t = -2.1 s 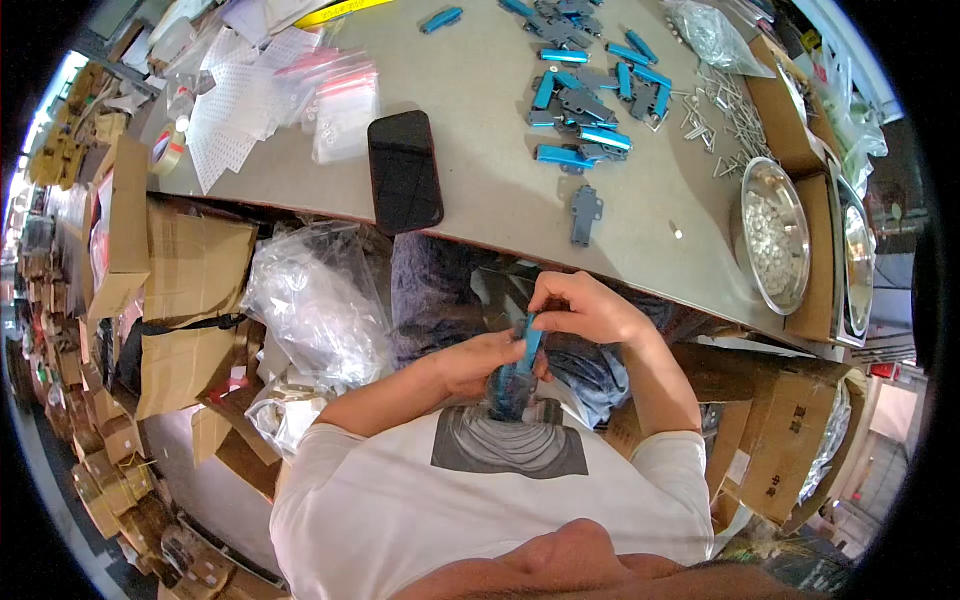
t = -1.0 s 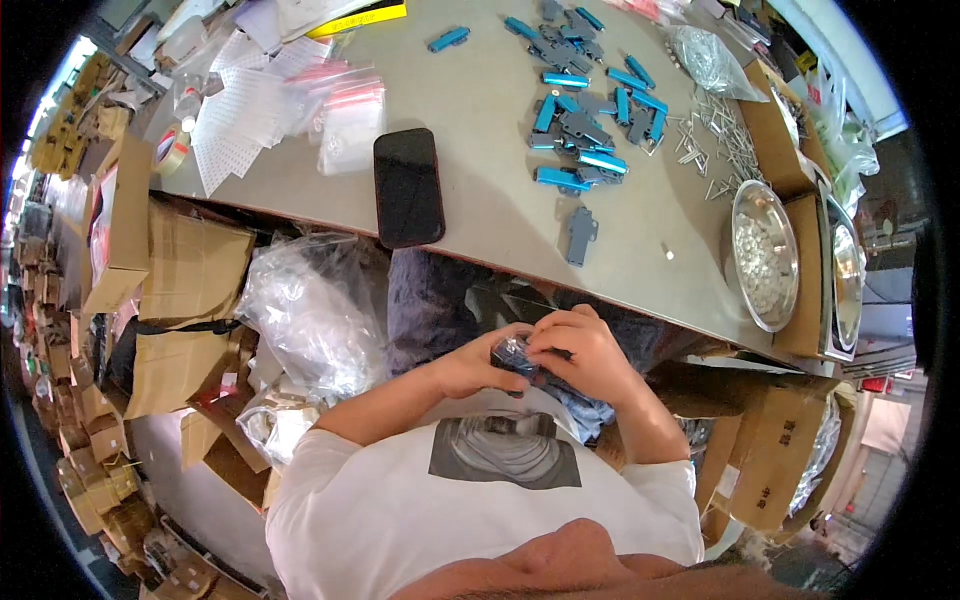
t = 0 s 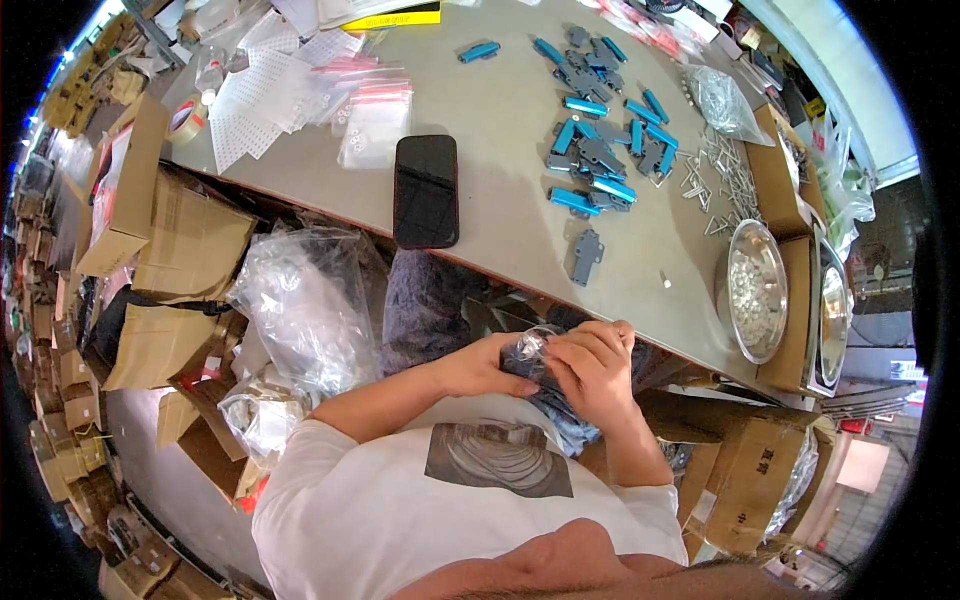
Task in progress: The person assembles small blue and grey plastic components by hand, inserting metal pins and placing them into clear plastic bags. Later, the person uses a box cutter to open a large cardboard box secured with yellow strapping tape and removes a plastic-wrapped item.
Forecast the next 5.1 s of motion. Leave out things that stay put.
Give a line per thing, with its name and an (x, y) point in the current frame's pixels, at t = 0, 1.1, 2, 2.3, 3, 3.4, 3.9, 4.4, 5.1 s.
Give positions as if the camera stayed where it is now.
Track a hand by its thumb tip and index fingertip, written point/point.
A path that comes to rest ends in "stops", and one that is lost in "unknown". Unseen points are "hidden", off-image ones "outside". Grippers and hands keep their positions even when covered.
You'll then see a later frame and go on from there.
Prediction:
clear zip bag: (528, 355) (518, 353) (514, 358) (524, 366) (516, 384) (522, 367) (524, 355) (538, 365) (561, 364)
bent metal pin: hidden hidden hidden (617, 265) (523, 371) (526, 361) hidden hidden hidden
left hand: (534, 393)/(550, 367) (529, 391)/(544, 365) (519, 324)/(548, 339) (531, 369)/(556, 351) (525, 359)/(551, 363) (529, 400)/(547, 376) (536, 366)/(546, 332) (533, 360)/(539, 350) (538, 343)/(538, 332)
right hand: (555, 361)/(555, 348) (543, 369)/(542, 356) (664, 204)/(664, 201) (641, 259)/(643, 243) (537, 364)/(536, 348) (539, 368)/(536, 353) (543, 365)/(547, 355) (537, 369)/(555, 360) (589, 381)/(603, 375)

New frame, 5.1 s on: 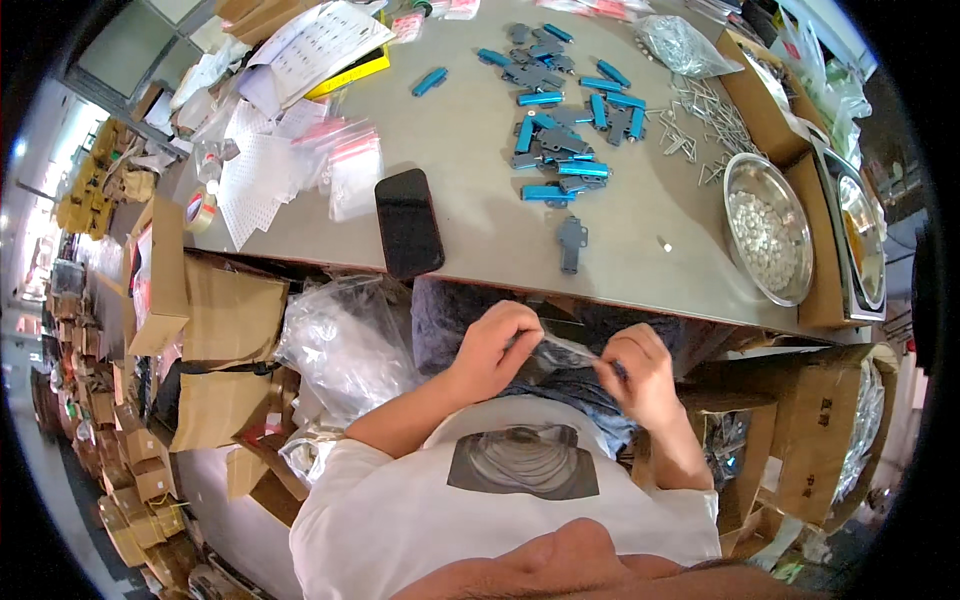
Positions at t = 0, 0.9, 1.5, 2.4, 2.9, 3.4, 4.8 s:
clear zip bag: hidden (341, 218) (348, 255) (529, 337) (524, 345) (544, 330) (542, 365)
blue and grey plastic component: (583, 171) (583, 171) (583, 171) (583, 171) (584, 170) (605, 202) (536, 377)
grey plastic component: (571, 243) (571, 243) (558, 218) (523, 230) stops
stack of clear zip bags: (354, 175) (343, 181) (345, 206) stops
left hand: (536, 338)/(533, 328) (369, 257)/(356, 228) (369, 275)/(365, 270) (529, 352)/(532, 318) (542, 368)/(545, 331) (566, 346)/(574, 310) (548, 310)/(575, 321)
right hand: (599, 366)/(610, 357) (658, 362)/(670, 348) (545, 285)/(548, 240) (534, 374)/(527, 344) (611, 186)/(594, 156) (624, 221)/(629, 201) (608, 283)/(605, 261)

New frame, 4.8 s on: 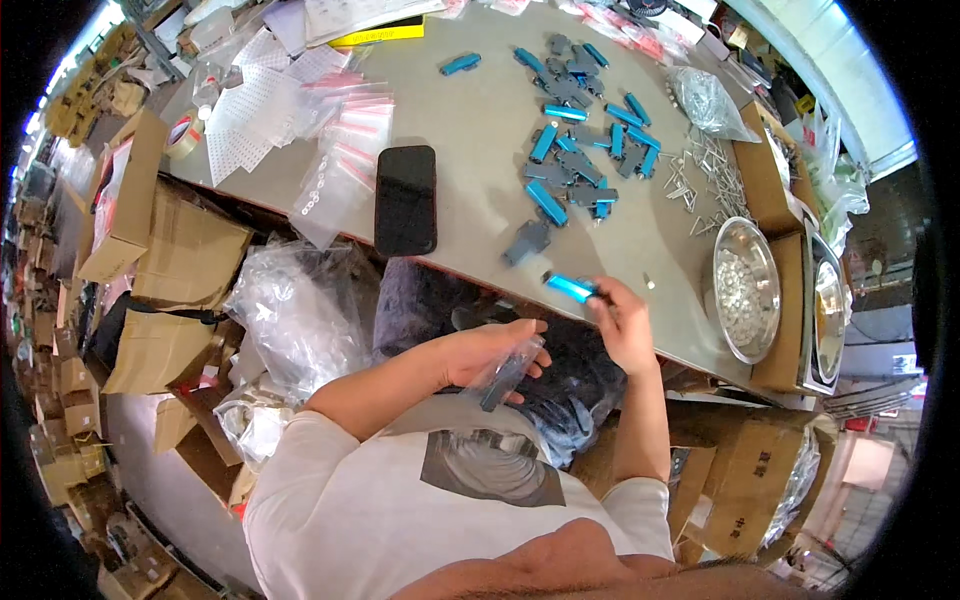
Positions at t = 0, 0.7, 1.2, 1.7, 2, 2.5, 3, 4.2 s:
clear zip bag: (510, 372) (508, 407) (497, 416) (497, 424) (500, 421) (487, 368) (506, 402) (504, 398)
blue and grey plastic component: (502, 382) (504, 421) hidden hidden hidden hidden hidden hidden
blue and grey plastic component: (571, 289) (517, 387) (503, 402) (493, 418) (484, 418) (476, 375) (491, 407) hidden
blue and grey plastic component: (545, 202) (545, 202) (545, 202) (545, 202) (545, 202) (573, 231) (542, 348) (511, 394)
left hand: (528, 319)/(548, 335) (528, 348)/(552, 387) (513, 348)/(547, 385) (521, 359)/(551, 393) (520, 385)/(547, 382) (485, 300)/(529, 322) (520, 340)/(550, 378) (507, 426)/(531, 372)
right hand: (590, 305)/(592, 284) (544, 364)/(548, 356) (527, 385)/(524, 374) (524, 400)/(515, 396) (568, 285)/(565, 271) (595, 251)/(597, 235) (561, 346)/(560, 329) (524, 400)/(534, 391)

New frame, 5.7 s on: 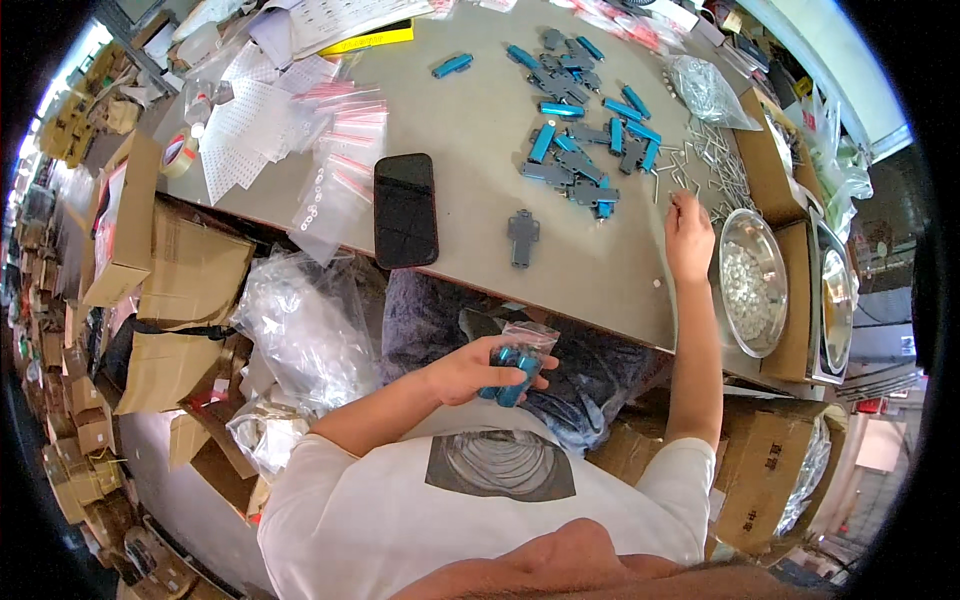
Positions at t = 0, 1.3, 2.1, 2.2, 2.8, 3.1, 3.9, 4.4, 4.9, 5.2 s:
clear zip bag: (516, 364) (525, 360) (540, 372) (541, 372) (674, 404) (695, 456) hidden hidden hidden hidden
clear zip bag: hidden hidden hidden hidden hidden (330, 202) (336, 221) (479, 349) (496, 368) (451, 337)
bent metal pin: (682, 189) (530, 358) hidden hidden hidden hidden hidden hidden hidden hidden
left hand: (525, 377)/(547, 339) (538, 389)/(542, 353) (533, 361)/(532, 358) (533, 361)/(531, 358) (423, 236)/(419, 216) (353, 241)/(345, 203) (337, 210)/(325, 209) (488, 348)/(484, 336) (498, 362)/(505, 333) (490, 364)/(505, 309)
right hand: (676, 209)/(677, 196) (539, 366)/(543, 355) (548, 373)/(554, 362) (548, 373)/(555, 363) (681, 421)/(687, 424) (708, 465)/(713, 468) (685, 410)/(699, 414) (503, 381)/(500, 354) (515, 386)/(504, 360) (502, 398)/(490, 371)

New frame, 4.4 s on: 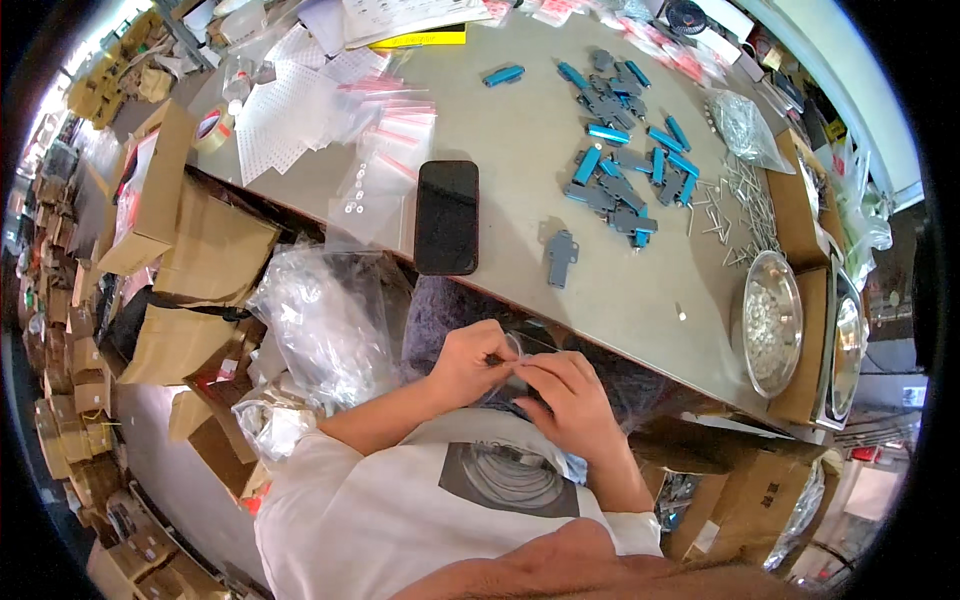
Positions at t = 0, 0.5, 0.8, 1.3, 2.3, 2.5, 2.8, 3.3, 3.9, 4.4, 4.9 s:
clear zip bag: (509, 364) (522, 384) (479, 348) (524, 348) (527, 391) (520, 385) (534, 395) (530, 414) (511, 431) (515, 382) (531, 409)
blue and grey plastic component: (631, 222) (631, 222) (631, 222) (626, 217) (525, 399) (518, 393) (529, 404) (524, 430) hidden hidden hidden
blue and grey plastic component: (641, 235) (641, 235) (641, 235) (642, 234) (644, 231) (650, 255) (601, 333) (541, 397) (509, 432) (509, 393) hidden
blue and grey plastic component: (619, 190) (619, 190) (619, 190) (619, 190) (619, 190) (619, 190) (619, 190) (619, 190) (620, 192) (640, 198) (559, 360)
left hand: (516, 363)/(513, 351) (523, 378)/(535, 350) (514, 379)/(537, 327) (533, 377)/(545, 327) (558, 347)/(569, 344) (544, 333)/(560, 342) (556, 342)/(575, 363) (552, 351)/(574, 386) (534, 398)/(566, 398) (519, 336)/(555, 350) (538, 339)/(581, 378)
right hand: (529, 399)/(531, 372) (538, 404)/(532, 377) (523, 414)/(515, 386) (630, 230)/(620, 208) (643, 251)/(655, 234) (653, 277)/(662, 257) (623, 336)/(625, 313) (563, 378)/(557, 366) (616, 222)/(605, 194) (639, 216)/(632, 193) (577, 343)/(579, 328)

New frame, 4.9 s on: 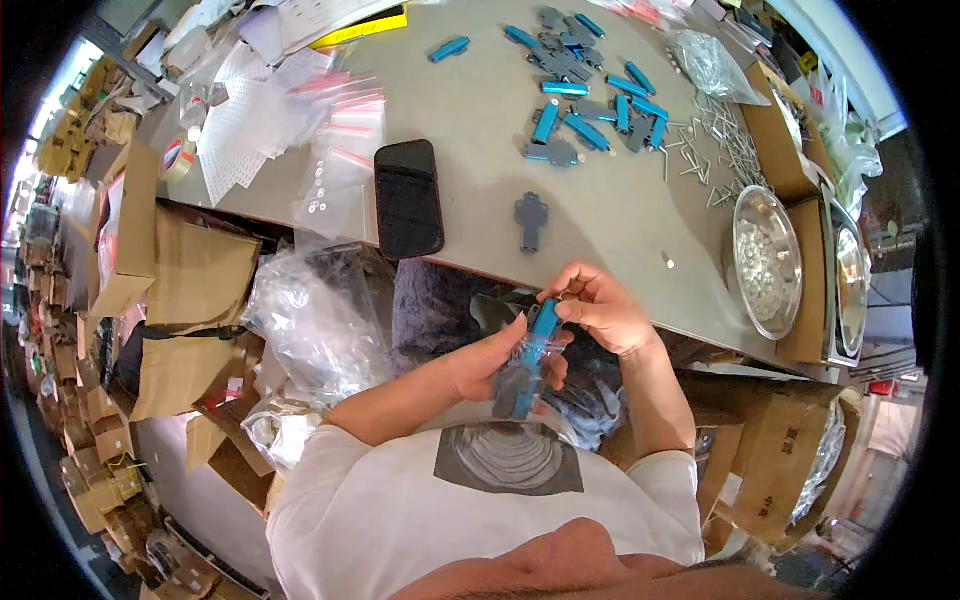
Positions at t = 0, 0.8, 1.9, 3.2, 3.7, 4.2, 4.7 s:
clear zip bag: (522, 381) (529, 358) (539, 341) (527, 324) (536, 328) (540, 329) (538, 341)
blue and grey plastic component: (542, 327) (528, 360) hidden hidden hidden hidden hidden
bent metal pin: hidden hidden hidden (655, 205) (560, 302) (557, 306) (552, 326)
left hand: (516, 308)/(571, 342) (542, 390)/(552, 361) (549, 365)/(558, 331) (540, 335)/(551, 321) (549, 354)/(549, 335) (552, 359)/(552, 337) (548, 364)/(556, 331)
right hand: (558, 307)/(559, 291) (545, 374)/(545, 348) (565, 361)/(570, 353) (648, 206)/(651, 189) (575, 294)/(591, 281) (570, 302)/(583, 291) (569, 313)/(573, 306)

